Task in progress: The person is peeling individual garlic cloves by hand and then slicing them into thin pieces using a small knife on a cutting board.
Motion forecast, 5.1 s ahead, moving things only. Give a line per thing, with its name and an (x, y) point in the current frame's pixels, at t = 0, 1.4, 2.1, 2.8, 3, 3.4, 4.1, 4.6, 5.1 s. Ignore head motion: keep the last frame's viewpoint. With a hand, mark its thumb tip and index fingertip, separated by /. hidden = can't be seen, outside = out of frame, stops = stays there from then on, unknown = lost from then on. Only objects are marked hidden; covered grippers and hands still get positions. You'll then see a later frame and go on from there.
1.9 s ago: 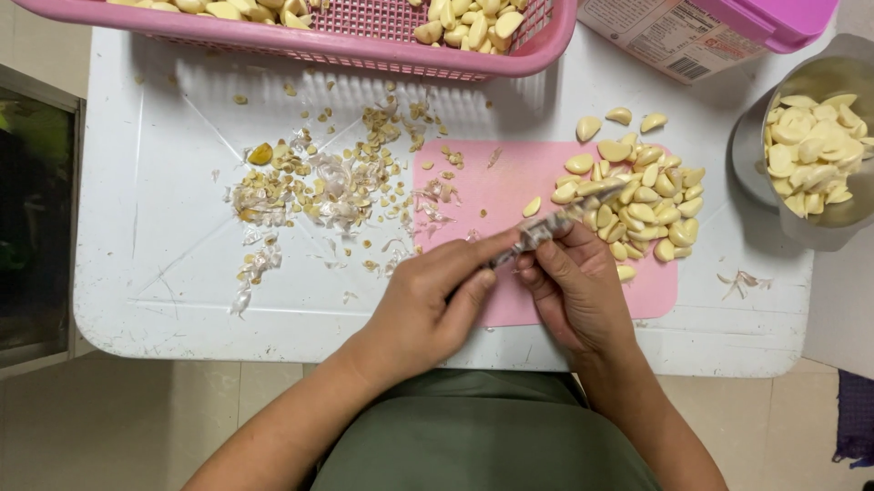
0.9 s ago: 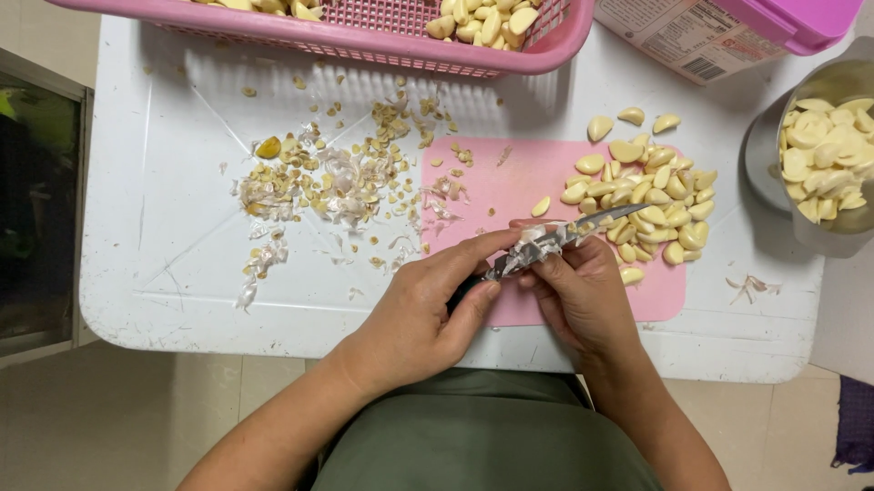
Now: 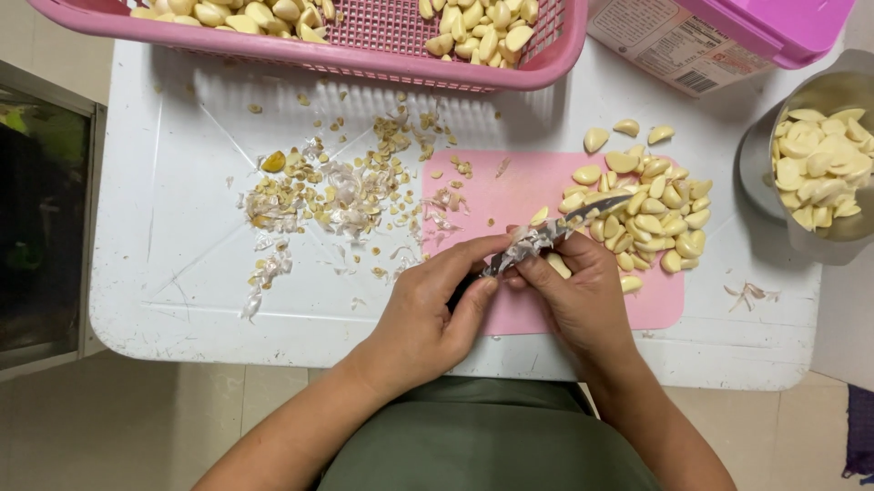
small knife: (526, 247) (431, 211) (428, 214) (462, 252) (472, 280) (483, 281) (497, 288) (509, 279) (512, 286)
slender garlic clove: (539, 215) (539, 215) (539, 215) (525, 245) (520, 249) (523, 249) hidden hidden hidden
small garlic clove: hidden hidden hidden hidden hidden hidden (573, 249) (565, 252) (549, 268)
left hand: (491, 278)/(514, 238) (411, 244)/(419, 217) (415, 248)/(419, 212) (435, 281)/(453, 249) (445, 309)/(468, 280) (451, 320)/(476, 292) (445, 332)/(477, 296) (463, 325)/(494, 289) (461, 336)/(496, 295)
right hand: (520, 258)/(522, 246) (536, 227)/(513, 205) (510, 43)/(511, 66) (529, 252)/(529, 249) (528, 256)/(527, 255) (527, 253)/(529, 254) (653, 258)/(646, 245) (569, 263)/(578, 259) (556, 275)/(555, 267)

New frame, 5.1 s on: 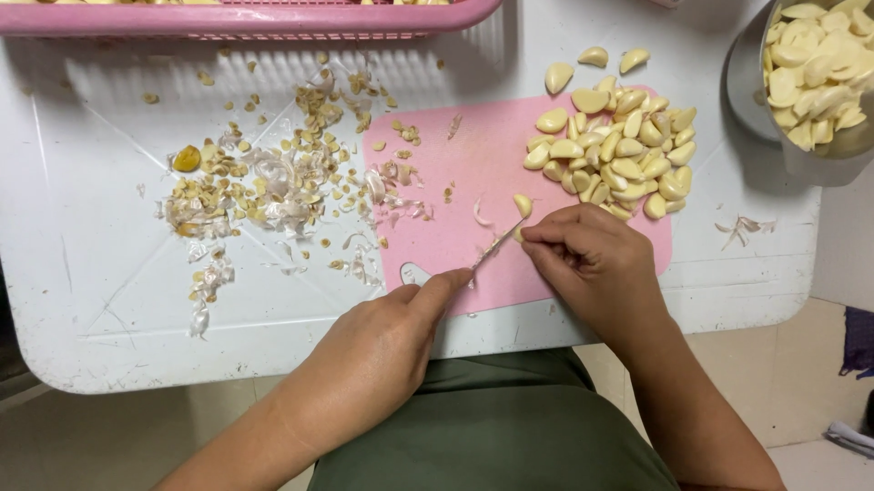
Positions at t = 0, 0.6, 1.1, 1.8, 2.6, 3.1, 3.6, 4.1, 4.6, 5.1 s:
small knife: (479, 263) (479, 266) (444, 242) (442, 254) (443, 261) (445, 260) (428, 229) (415, 249) (418, 244) (421, 239)
small garlic clove: (520, 235) (519, 238) (540, 249) hidden hidden hidden hidden hidden hidden hidden
small garlic clove: (523, 205) (523, 205) (523, 205) (501, 220) (475, 221) (478, 217) (479, 222) hidden hidden hidden
plump garlic clove: (559, 78) (559, 78) (559, 78) (559, 78) (559, 78) (559, 78) (559, 78) (559, 78) (556, 81) (525, 163)
left hand: (430, 325)/(464, 275) (413, 342)/(464, 279) (387, 323)/(431, 261) (386, 330)/(426, 262) (400, 330)/(431, 274) (405, 324)/(436, 273) (384, 315)/(418, 248) (390, 314)/(398, 253) (389, 313)/(407, 244) (393, 307)/(407, 242)
right hand: (528, 242)/(525, 234) (527, 245)/(524, 238) (545, 257)/(539, 230) (510, 222)/(515, 209) (492, 227)/(491, 209) (492, 225)/(491, 209) (503, 219)/(501, 207) outside (585, 80)/(545, 68) (525, 186)/(527, 153)

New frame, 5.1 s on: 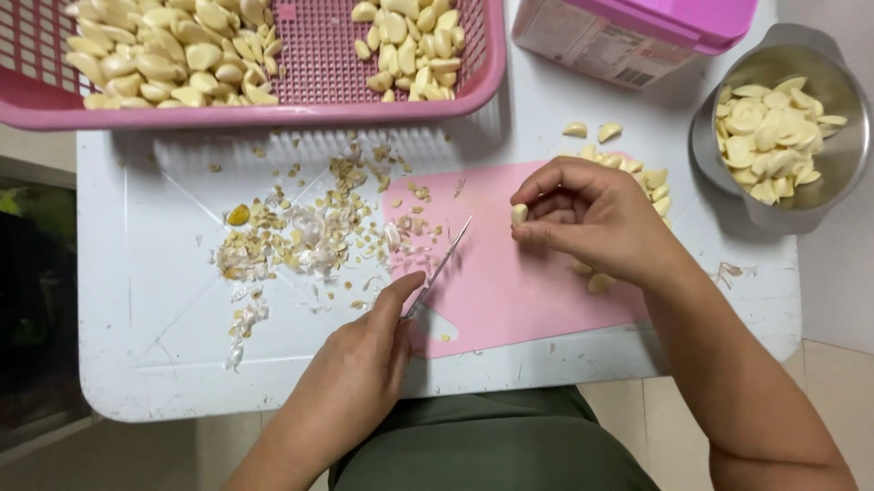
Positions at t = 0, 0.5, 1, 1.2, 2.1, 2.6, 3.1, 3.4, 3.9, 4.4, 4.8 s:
small knife: (430, 278) (427, 285) (470, 281) (470, 278) (455, 266) (447, 260) (455, 266) (459, 276) (439, 297) (443, 304) (456, 291)
plump garlic clove: (519, 214) (517, 244) (478, 262) (477, 263) (480, 271) (487, 275) (497, 261) (492, 264) (484, 270) (481, 272) (484, 277)
left hand: (406, 339)/(419, 281) (403, 340)/(417, 284) (448, 321)/(447, 269) (447, 319)/(449, 270) (440, 301)/(463, 263) (432, 300)/(450, 261) (440, 304)/(452, 265) (440, 310)/(448, 270) (418, 344)/(432, 310) (414, 359)/(436, 314) (419, 351)/(446, 303)
right hand: (518, 233)/(518, 205) (526, 249)/(508, 225) (484, 277)/(480, 252) (483, 285)/(482, 256) (486, 279)/(482, 253) (489, 285)/(481, 258) (503, 260)/(497, 250) (495, 268)/(499, 256) (481, 282)/(484, 274) (478, 281)/(481, 271) (481, 282)/(481, 267)

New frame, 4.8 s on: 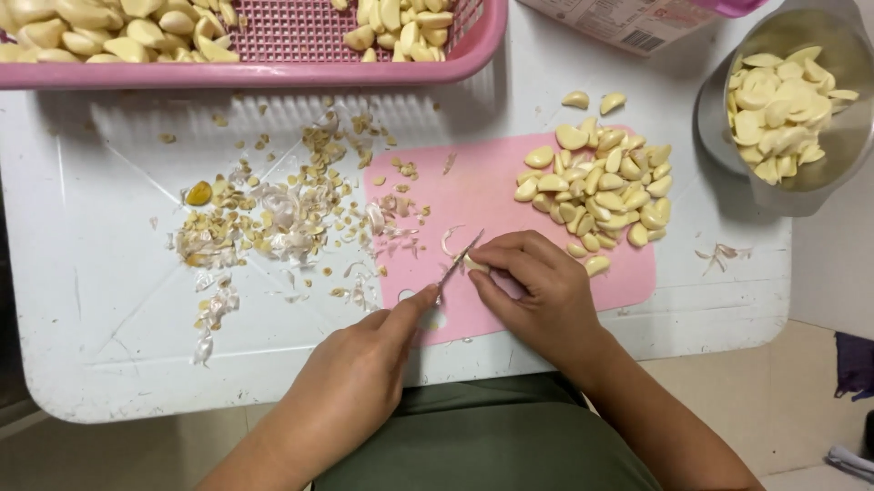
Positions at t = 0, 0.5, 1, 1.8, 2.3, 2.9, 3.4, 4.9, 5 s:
small knife: (445, 278) (410, 264) (415, 263) (426, 294) (436, 279) (410, 268) (425, 292) (438, 279) (439, 279)
peeled garlic clove: hidden (551, 184) (564, 205) (465, 249) (466, 253) hidden hidden hidden hidden
peeled garlic clove: hidden hidden hidden hidden (517, 192) (517, 192) (517, 192) (474, 237) (475, 237)
left hand: (405, 343)/(434, 292) (379, 333)/(397, 277) (392, 327)/(403, 278) (394, 357)/(413, 309) (405, 342)/(427, 297) (379, 339)/(399, 281) (385, 357)/(407, 307) (396, 355)/(428, 293) (396, 357)/(428, 294)
right hand: (472, 270)/(473, 254) (555, 190)/(542, 169) (574, 205)/(548, 188) (463, 254)/(468, 254) (464, 259)/(468, 249) (544, 183)/(550, 181) (524, 197)/(526, 190) (473, 233)/(489, 233) (472, 234)/(489, 233)

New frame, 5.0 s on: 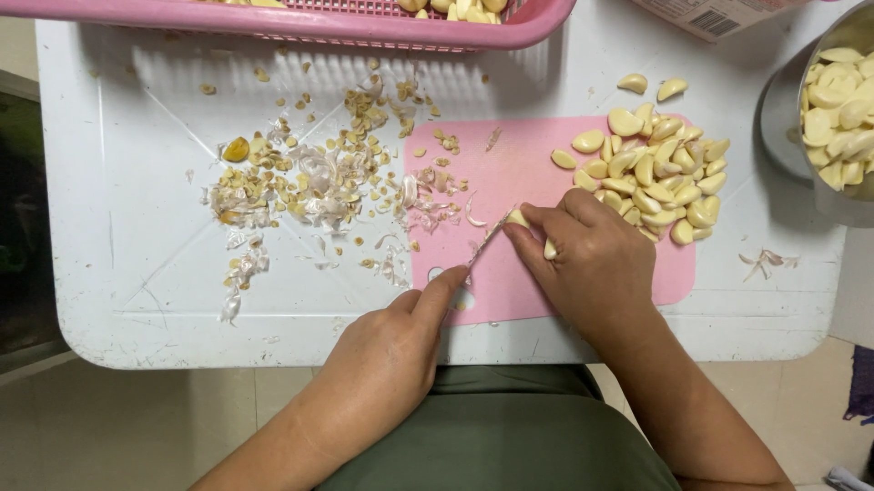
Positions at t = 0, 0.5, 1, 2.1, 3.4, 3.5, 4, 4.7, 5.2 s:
small knife: (472, 259) (485, 246) (442, 240) (469, 251) (457, 236) (458, 236) (476, 244) (480, 250) (492, 235)
peeled garlic clove: (518, 218) (522, 219) (648, 205) hidden hidden hidden hidden hidden hidden
peeled garlic clove: (563, 160) (563, 160) (563, 160) (511, 209) hidden hidden hidden hidden hidden
thin garlic clove: hidden hidden (576, 197) (576, 197) (576, 197) (576, 197) (553, 192) (522, 206) (528, 210)
left hand: (422, 334)/(460, 273) (422, 326)/(470, 259) (395, 317)/(425, 247) (418, 329)/(456, 265) (401, 318)/(442, 238) (401, 317)/(442, 240) (414, 329)/(459, 252) (428, 327)/(467, 264) (438, 312)/(477, 251)
right hand: (511, 216)/(529, 217) (513, 220)/(528, 215) (679, 221)/(655, 193) (514, 216)/(520, 211) (610, 203)/(606, 197) (593, 208)/(600, 201) (555, 201)/(566, 191) (528, 212)/(538, 214) (525, 221)/(534, 213)

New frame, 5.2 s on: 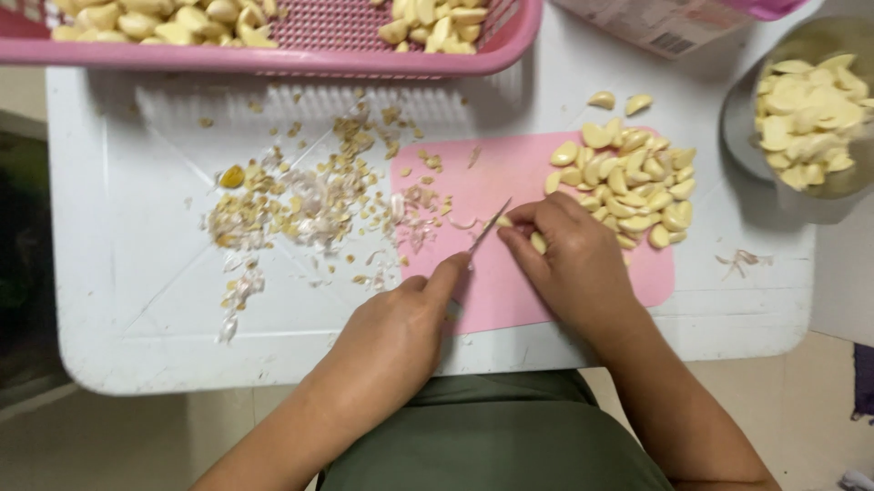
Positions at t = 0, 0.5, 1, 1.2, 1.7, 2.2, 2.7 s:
small knife: (474, 247) (436, 240) (447, 250) (448, 250) (450, 259) (454, 255) (444, 239)
peeled garlic clove: (553, 181) (553, 181) (518, 198) (489, 216) (485, 216) (484, 214) (500, 220)
left hand: (425, 323)/(461, 262) (384, 325)/(420, 253) (398, 332)/(435, 263) (399, 334)/(435, 268) (399, 341)/(437, 272) (400, 342)/(443, 268) (396, 328)/(431, 257)
right hand: (504, 232)/(512, 224) (619, 193)/(597, 192) (522, 202)/(528, 194) (495, 223)/(504, 218) (490, 221)/(495, 216) (488, 220)/(496, 219) (505, 222)/(502, 216)

